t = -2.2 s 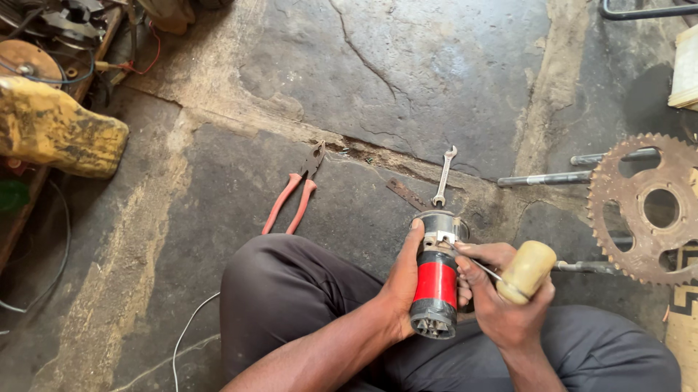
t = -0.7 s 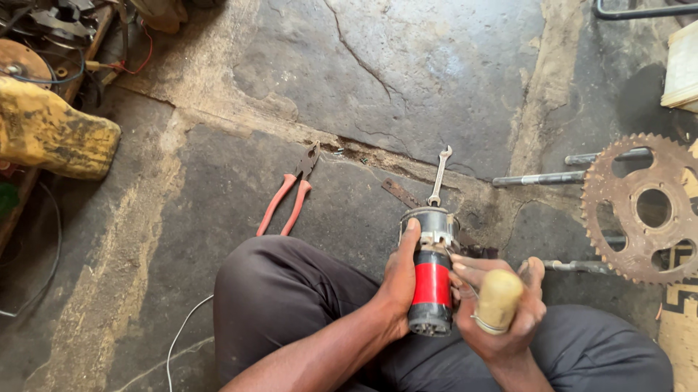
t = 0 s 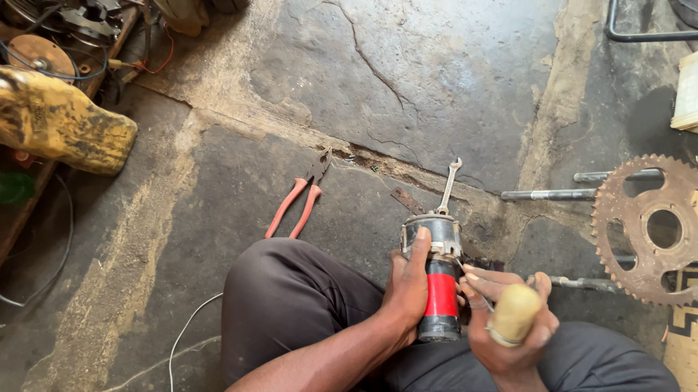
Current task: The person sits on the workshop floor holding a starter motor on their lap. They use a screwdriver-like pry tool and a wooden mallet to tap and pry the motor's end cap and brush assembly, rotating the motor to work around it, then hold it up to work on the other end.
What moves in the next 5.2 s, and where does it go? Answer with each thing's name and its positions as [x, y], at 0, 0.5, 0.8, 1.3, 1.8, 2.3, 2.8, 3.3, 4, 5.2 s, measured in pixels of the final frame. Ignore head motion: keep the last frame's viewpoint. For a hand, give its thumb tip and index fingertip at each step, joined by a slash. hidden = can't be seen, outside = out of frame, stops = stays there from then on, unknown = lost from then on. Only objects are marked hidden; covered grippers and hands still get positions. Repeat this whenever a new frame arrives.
black cylindrical motor with red band: [436, 281] [437, 280] [438, 281] [443, 282] stops
screwdriver-like tool with thick yellowish handle: [511, 311] [493, 314] [480, 320] [506, 311] [487, 318] [481, 331] [482, 336] [508, 342] [493, 345] [497, 350]
left hand: [422, 232]/[436, 254] [420, 230]/[426, 249] [420, 231]/[427, 250] [423, 229]/[458, 259] [429, 231]/[465, 258] [433, 227]/[462, 256] [438, 227]/[440, 250] [442, 231]/[463, 268] [440, 225]/[465, 261] [441, 228]/[448, 252]
right hand: [467, 283]/[483, 277] [464, 285]/[462, 280] [459, 289]/[459, 283] [465, 283]/[470, 277] [464, 285]/[471, 276] [470, 288]/[473, 276] [472, 285]/[477, 281] [478, 284]/[485, 280] [475, 287]/[481, 290] [476, 289]/[488, 292]

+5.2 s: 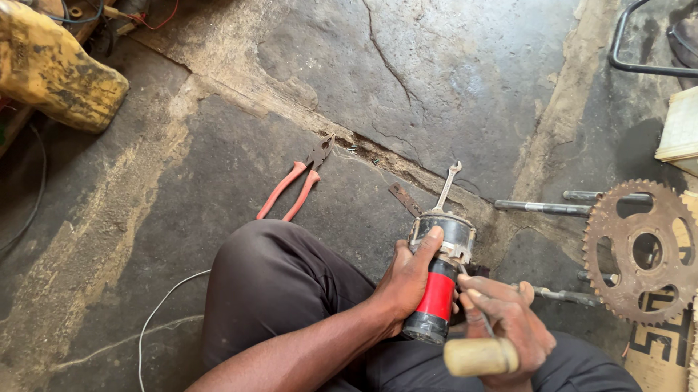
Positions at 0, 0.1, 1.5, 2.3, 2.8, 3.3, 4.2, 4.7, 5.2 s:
black cylindrical motor with red band: [437, 281] [437, 281] [427, 237] [407, 297] [409, 281] [418, 271] [446, 275] [450, 245] [431, 259]
screwdriver-like tool with thick yellowish handle: [481, 352] [478, 350] [589, 374] [472, 318] [452, 314] [441, 316] [540, 310] [510, 330] [546, 343]
left hand: [438, 227]/[438, 252] [435, 227]/[431, 249] [441, 225]/[402, 185] [381, 254]/[412, 284] [394, 242]/[396, 261] [414, 249]/[393, 258] [443, 247]/[441, 236] [458, 262]/[429, 195] [412, 221]/[442, 227]
right hand: [467, 291]/[479, 295] [464, 290]/[476, 294] [559, 307]/[562, 315] [466, 316]/[469, 310] [439, 288]/[447, 279] [434, 285]/[449, 278] [530, 303]/[536, 307] [488, 312]/[484, 299] [502, 298]/[505, 292]

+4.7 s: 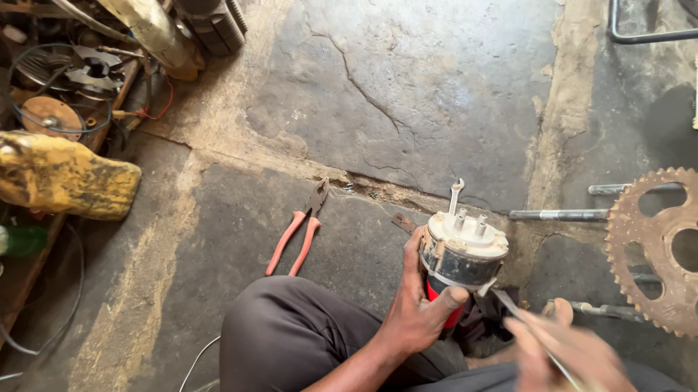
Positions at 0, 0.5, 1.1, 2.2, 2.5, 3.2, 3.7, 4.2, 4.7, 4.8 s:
black cylindrical motor with red band: [458, 274] [445, 289] [432, 303] [456, 332] [459, 331] stops
screwdriver-like tool with thick yellowish handle: [551, 357] [592, 370] [539, 382] [540, 375] [549, 378] [555, 390] [554, 391] [554, 391] [560, 384] [569, 377]
left hand: [465, 295]/[430, 223] [416, 254]/[452, 252] [408, 244]/[446, 273] [424, 269]/[488, 302] [425, 269]/[490, 301] [426, 270]/[491, 299] [425, 272]/[491, 299] [426, 270]/[493, 298] [424, 270]/[487, 295] [427, 268]/[485, 294]
right hand: [522, 338]/[516, 324] [533, 322]/[534, 315] [506, 321]/[522, 326] [492, 335]/[502, 337] [496, 333]/[507, 334] [503, 346]/[511, 343] [501, 349]/[510, 345] [500, 347]/[505, 340] [503, 335]/[513, 335] [484, 333]/[497, 331]

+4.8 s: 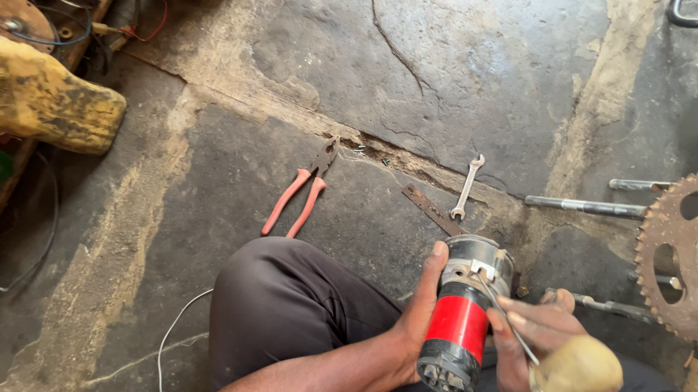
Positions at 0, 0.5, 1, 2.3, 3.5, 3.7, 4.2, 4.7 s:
black cylindrical motor with red band: [461, 311] [459, 311] [460, 310] [455, 299] [457, 280] [460, 281] [454, 297] [433, 287]
screwdriver-like tool with thick yellowish handle: [573, 368] [599, 356] [577, 349] [550, 357] [530, 334] [531, 321] [668, 340] [526, 320]
left hand: [434, 243]/[490, 275] [435, 243]/[492, 294] [440, 241]/[485, 278] [439, 238]/[471, 277] [447, 232]/[449, 257] [452, 234]/[445, 260] [419, 243]/[463, 272] [415, 257]/[435, 256]
right hand: [488, 316]/[503, 315] [515, 322]/[536, 319] [507, 308]/[523, 314] [501, 309]/[514, 314] [494, 294]/[508, 296] [498, 291]/[514, 292] [590, 313]/[580, 315] [555, 318]/[557, 313]

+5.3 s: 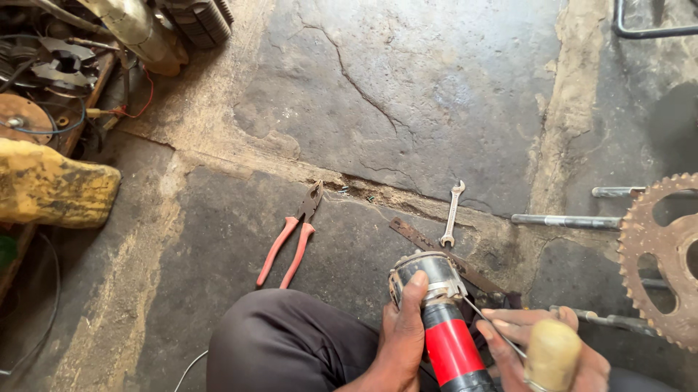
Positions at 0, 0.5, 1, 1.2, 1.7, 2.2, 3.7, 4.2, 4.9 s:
black cylindrical motor with red band: [444, 328] [451, 325] [466, 327] [465, 329] [468, 333] [467, 337] [469, 341] [465, 342] [460, 342]
screwdriver-like tool with thick yellowish handle: [549, 354] [560, 361] [554, 363] [559, 372] [578, 380] [568, 374] [598, 361] [618, 387] outside
left hand: [418, 276]/[442, 287] [423, 271]/[443, 290] [431, 269]/[473, 312] [428, 266]/[486, 299] [434, 272]/[491, 305] [436, 274]/[475, 311] [451, 282]/[466, 325] [445, 280]/[477, 314] [441, 283]/[460, 306]
right hand: [501, 330]/[506, 331] [501, 318]/[514, 320] [498, 326]/[509, 316] [512, 338]/[512, 322] [517, 336]/[527, 335] [517, 334]/[530, 335] [524, 330]/[530, 332] [536, 346]/[541, 359] [520, 346]/[526, 356]

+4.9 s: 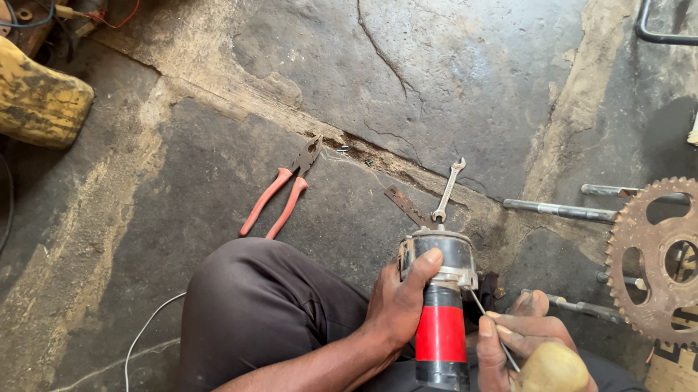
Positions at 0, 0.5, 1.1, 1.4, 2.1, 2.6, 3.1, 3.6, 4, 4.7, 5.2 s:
black cylindrical motor with red band: [441, 311] [439, 313] [438, 310] [435, 309] [439, 309] [417, 287] [422, 287] [439, 296] [436, 304] [436, 292] [439, 296]
screwdriver-like tool with thick yellowish handle: [549, 368] [552, 367] [508, 363] [485, 368] [543, 352] [489, 316] [580, 330] [537, 289] [492, 302] [548, 296] [506, 308]
left hand: [433, 253]/[444, 278] [428, 248]/[458, 277] [422, 247]/[463, 287] [418, 243]/[459, 287] [417, 254]/[441, 281] [395, 240]/[435, 272] [385, 236]/[439, 275] [407, 249]/[439, 270] [409, 252]/[438, 278] [400, 240]/[442, 261] [410, 245]/[438, 268]
right hand: [496, 322]/[501, 331] [488, 319]/[501, 330] [476, 315]/[488, 315] [466, 322]/[478, 321] [509, 299]/[518, 302] [505, 282]/[512, 281] [509, 296]/[515, 291] [487, 287]/[492, 276] [466, 295]/[478, 277] [485, 284]/[492, 273] [474, 293]/[483, 277]

